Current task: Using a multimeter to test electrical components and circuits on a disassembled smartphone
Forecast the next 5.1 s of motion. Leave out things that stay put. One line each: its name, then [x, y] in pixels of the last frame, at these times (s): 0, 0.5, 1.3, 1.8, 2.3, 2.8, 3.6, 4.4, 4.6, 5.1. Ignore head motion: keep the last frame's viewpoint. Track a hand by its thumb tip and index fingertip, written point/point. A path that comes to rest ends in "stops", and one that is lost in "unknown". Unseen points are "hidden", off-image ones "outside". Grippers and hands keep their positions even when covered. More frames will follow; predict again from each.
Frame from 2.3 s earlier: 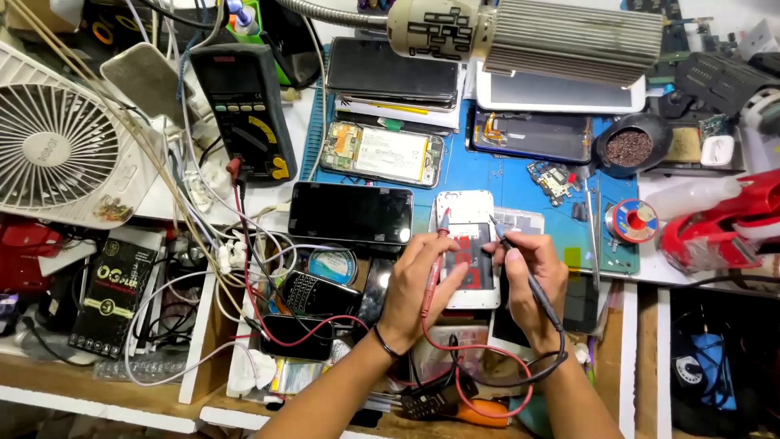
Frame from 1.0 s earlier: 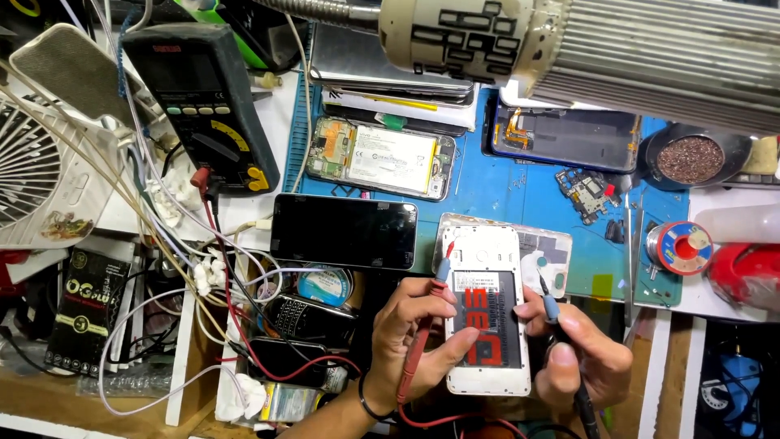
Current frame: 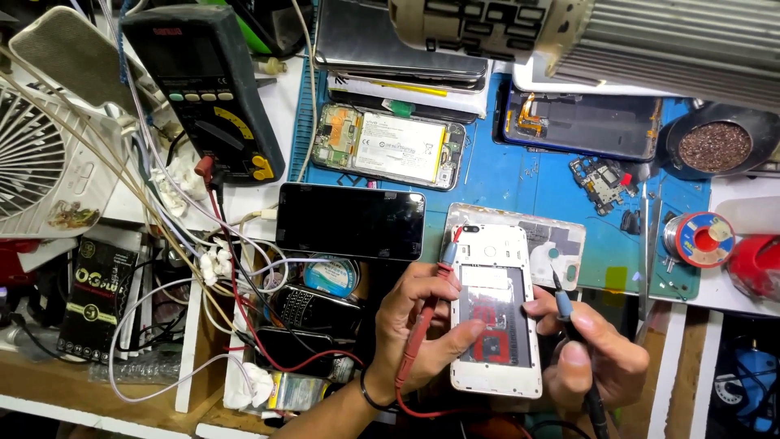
white smartphone with exposed battery: [492, 310] [495, 271] [496, 261] stops
red multimeter probe: [424, 317] [446, 292] [437, 318] [440, 310] [446, 320] [445, 318] [439, 312] stops
black multimeter probe: [578, 351] [557, 323] [560, 304] [555, 304] [548, 304] [551, 307] [549, 307] [550, 306] [549, 305] [547, 297]
left hand: [477, 325]/[453, 296] [481, 287]/[474, 272] [468, 321]/[456, 248] [461, 297]/[460, 246] [469, 302]/[477, 258] [474, 294]/[487, 271] [465, 290]/[479, 270] [465, 290]/[480, 271] [463, 285]/[475, 270] [458, 287]/[469, 279]
right hand: [579, 346]/[589, 323] [541, 293]/[541, 267] [531, 271]/[539, 255] [529, 277]/[525, 254] [518, 275]/[517, 255] stops

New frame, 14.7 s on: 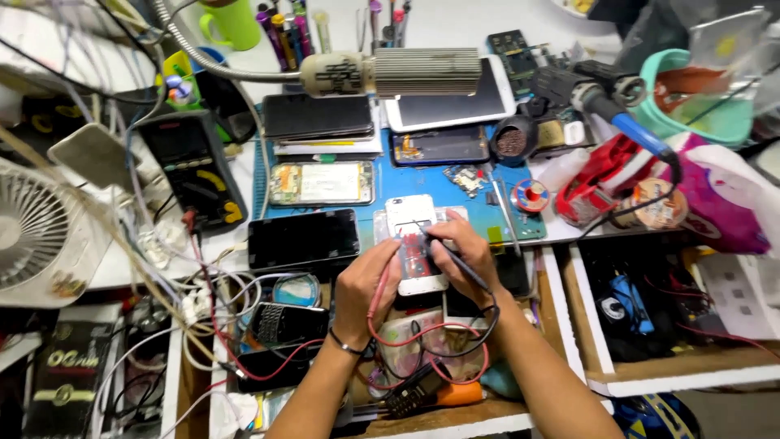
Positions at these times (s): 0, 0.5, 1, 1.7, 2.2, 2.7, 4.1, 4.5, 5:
red multimeter probe: [383, 282] [408, 300] [418, 315] [406, 282] [480, 262] [457, 260] [450, 253] stops
black multimeter probe: [459, 263] [456, 285] [449, 295] [367, 286] [384, 292] [387, 278] [381, 283] stops
left hand: [398, 259]/[401, 245] [422, 289]/[415, 278] [422, 284]/[414, 255] [381, 271]/[362, 261] [408, 262]/[394, 256] [399, 253]/[395, 233] [398, 255]/[401, 246] stops
right hand: [432, 242]/[427, 231] [426, 266]/[429, 255] [421, 270]/[422, 258] [409, 294]/[419, 270] [459, 235]/[462, 224] [421, 239]/[421, 231] stops

